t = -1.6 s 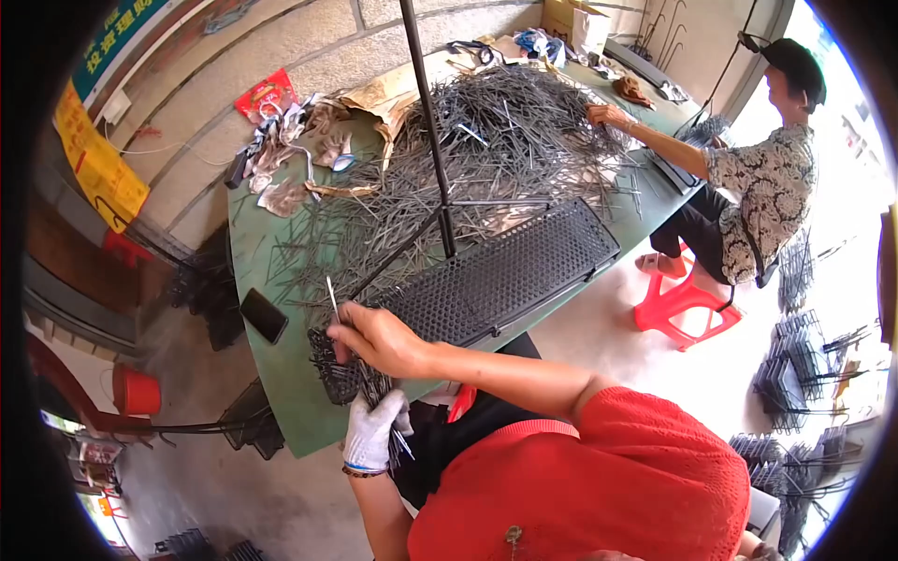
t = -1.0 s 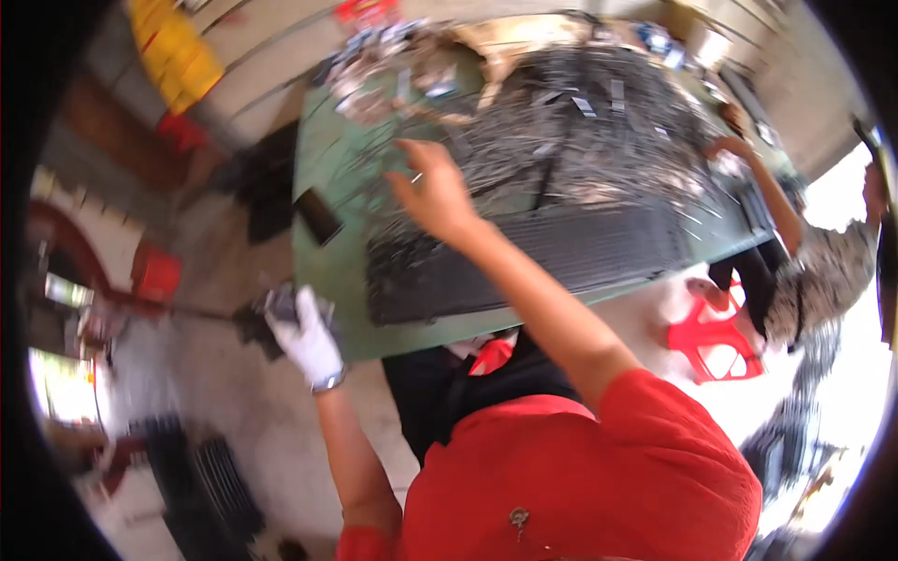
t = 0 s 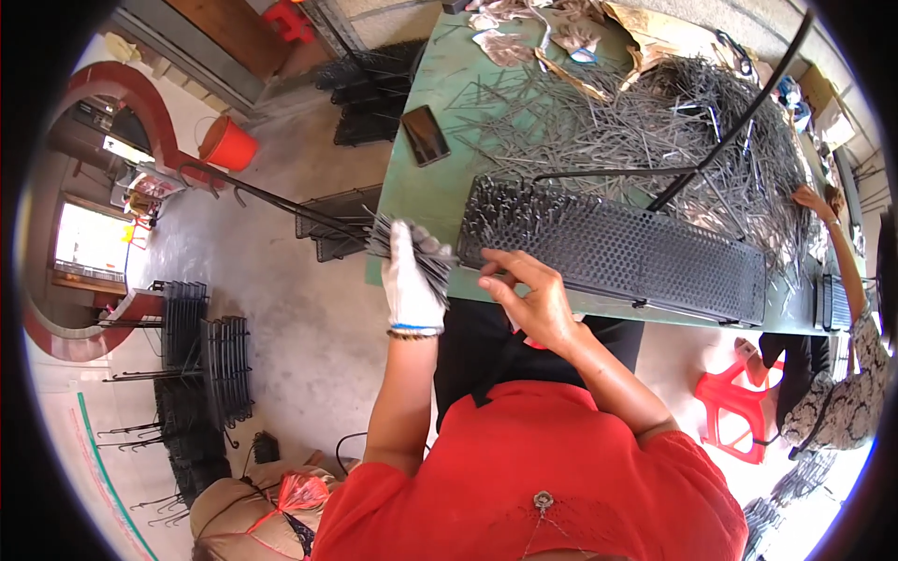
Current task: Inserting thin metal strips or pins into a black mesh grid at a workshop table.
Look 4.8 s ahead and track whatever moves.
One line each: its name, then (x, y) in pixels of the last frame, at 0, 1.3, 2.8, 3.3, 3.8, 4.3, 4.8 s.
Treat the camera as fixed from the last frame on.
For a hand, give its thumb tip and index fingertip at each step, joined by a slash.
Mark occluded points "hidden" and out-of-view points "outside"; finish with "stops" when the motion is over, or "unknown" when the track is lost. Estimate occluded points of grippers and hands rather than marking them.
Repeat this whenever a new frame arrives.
bundle of thin metal strips: (414, 252) (533, 312) (530, 304) (530, 303) (531, 296) (550, 302) (549, 298)
left hand: (395, 224)/(408, 227) (546, 301)/(555, 307) (544, 309)/(551, 314) (542, 306)/(551, 308) (544, 303)/(553, 312) (567, 309)/(572, 321) (563, 305)/(572, 308)
right hand: (487, 285)/(486, 258) (600, 223)/(599, 215) (554, 200)/(555, 188) (553, 201)/(555, 192) (560, 237)/(563, 231) (633, 195)/(628, 187) (592, 192)/(594, 178)

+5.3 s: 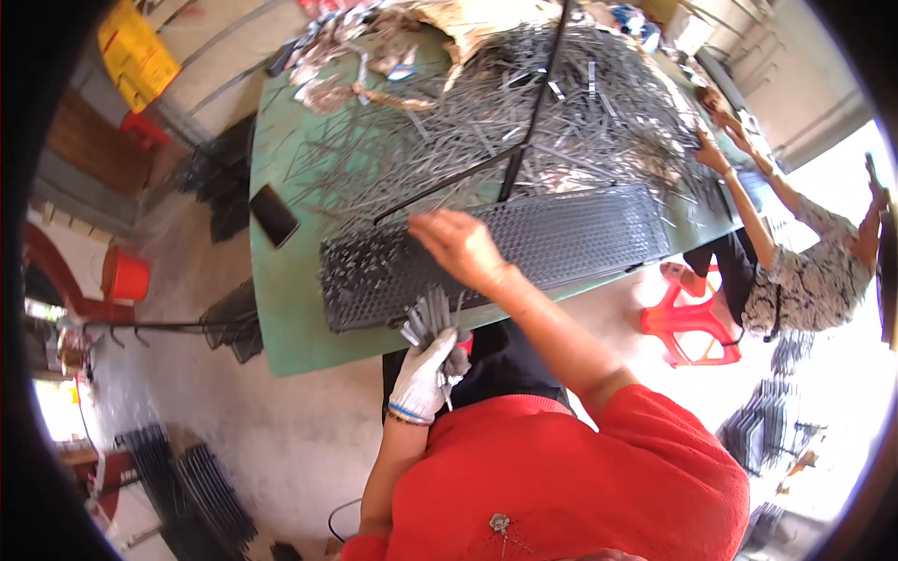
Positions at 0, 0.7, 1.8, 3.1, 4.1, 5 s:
bundle of thin metal strips: (436, 331) (417, 318) (456, 334) (436, 335) (466, 327) (458, 328)
left hand: (447, 333)/(458, 334) (432, 314)/(441, 315) (469, 332)/(478, 327) (452, 329)/(452, 320) (480, 324)/(485, 327) (468, 329)/(475, 336)
right hand: (420, 235)/(417, 222) (437, 278)/(435, 273) (466, 297)/(459, 294) (448, 300)/(443, 297) (509, 302)/(503, 296) (533, 261)/(520, 265)

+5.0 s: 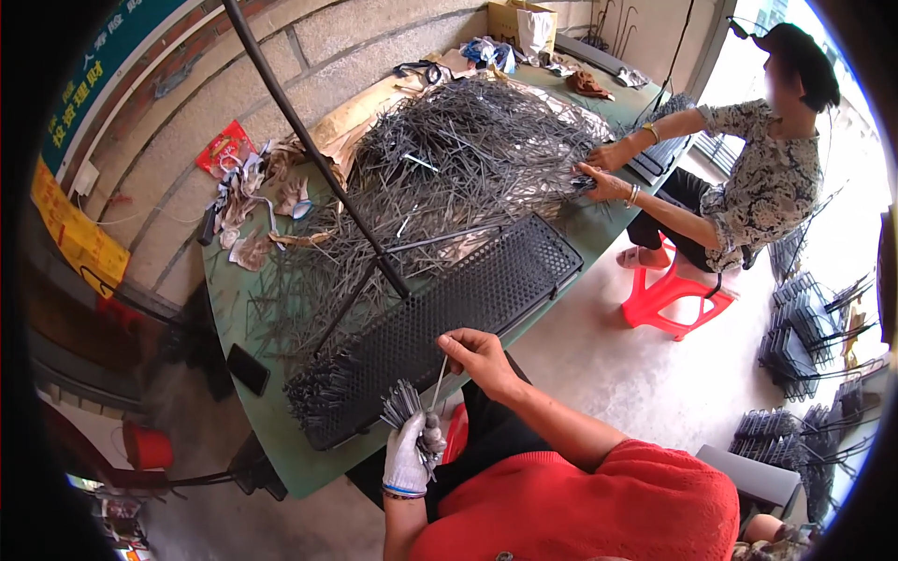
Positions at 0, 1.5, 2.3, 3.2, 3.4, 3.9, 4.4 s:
right hand: (440, 339)/(436, 346) (389, 310)/(385, 307) (354, 343)/(351, 332) (346, 325)/(338, 312) (344, 333)/(335, 324) (344, 335)/(332, 328) (351, 344)/(339, 338)

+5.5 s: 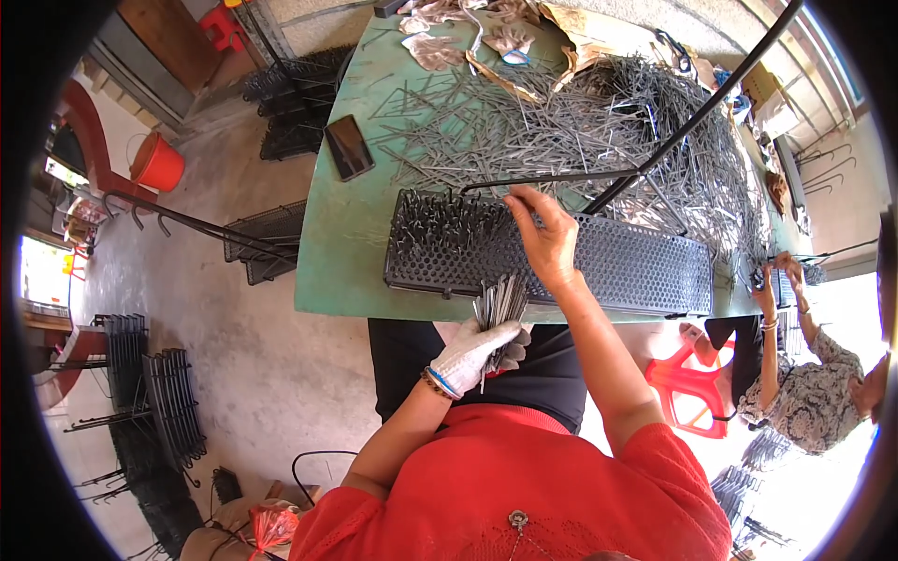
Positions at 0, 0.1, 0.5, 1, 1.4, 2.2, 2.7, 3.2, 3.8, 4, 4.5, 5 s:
right hand: (510, 203)/(515, 189) (505, 209)/(509, 194) (495, 225)/(492, 206) (501, 222)/(499, 205) (511, 260)/(512, 257) (554, 220)/(547, 223) (538, 198)/(537, 191) (533, 206)/(531, 196) (538, 205)/(537, 195) (538, 208)/(537, 197) (528, 215)/(527, 204) (521, 220)/(522, 209)

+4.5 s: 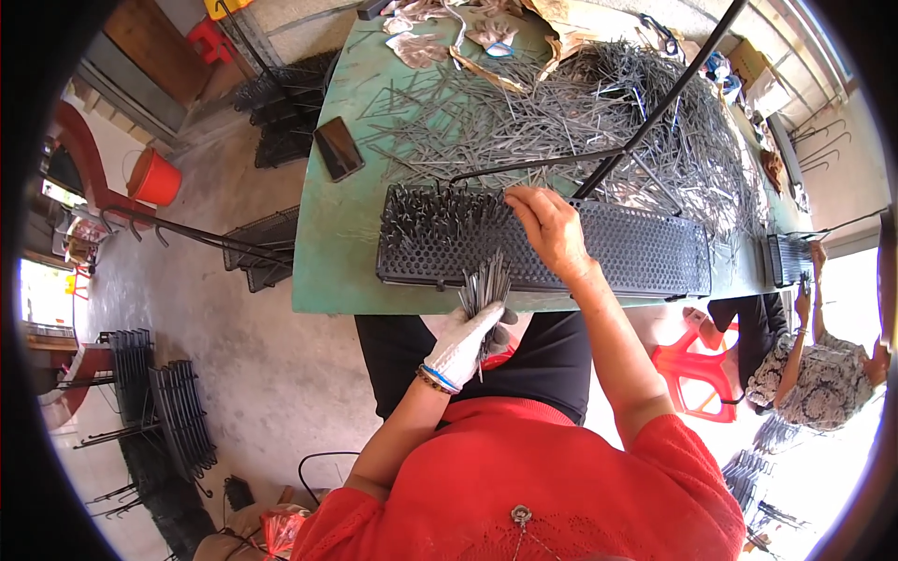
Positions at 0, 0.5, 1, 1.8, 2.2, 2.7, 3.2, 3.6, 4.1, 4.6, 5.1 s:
bundle of thin metal strips: (484, 293) (486, 295) (485, 295) (481, 293) (472, 296) (471, 304) (472, 302) (473, 304) (473, 305) (466, 298) (460, 301)
left hand: (495, 305)/(504, 311) (497, 305)/(507, 317) (500, 308)/(507, 316) (495, 308)/(498, 311) (484, 309)/(490, 315) (486, 316)/(493, 326) (486, 312)/(494, 329) (486, 312)/(493, 328) (486, 315)/(493, 327) (479, 309)/(488, 320) (473, 310)/(483, 324)
right hand: (516, 202)/(515, 191) (510, 208)/(510, 197) (506, 210)/(508, 198) (509, 243)/(507, 246) (514, 213)/(510, 219) (507, 197)/(508, 190) (501, 205)/(498, 195) (493, 214)/(491, 203) (492, 221)/(489, 204) (494, 229)/(495, 213) (499, 216)/(498, 209)

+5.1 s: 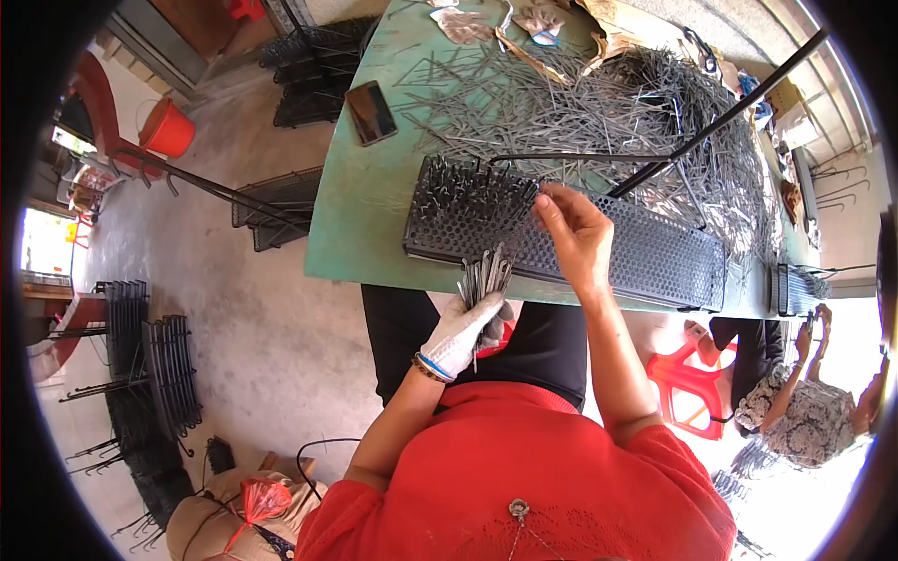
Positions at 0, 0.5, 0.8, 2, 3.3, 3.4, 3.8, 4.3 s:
bundle of thin metal strips: (484, 283) (484, 287) (471, 281) (475, 296) (455, 289) stops
left hand: (496, 294)/(504, 309) (497, 295)/(505, 310) (487, 292)/(495, 301) (500, 305)/(502, 313) (472, 299)/(480, 302) stops
right hand: (538, 203)/(536, 196) (504, 212)/(502, 197) (526, 221)/(525, 201) (498, 220)/(495, 207) (492, 208)/(492, 199) (484, 196)/(485, 186) (477, 199)/(476, 189) (482, 212)/(480, 200)

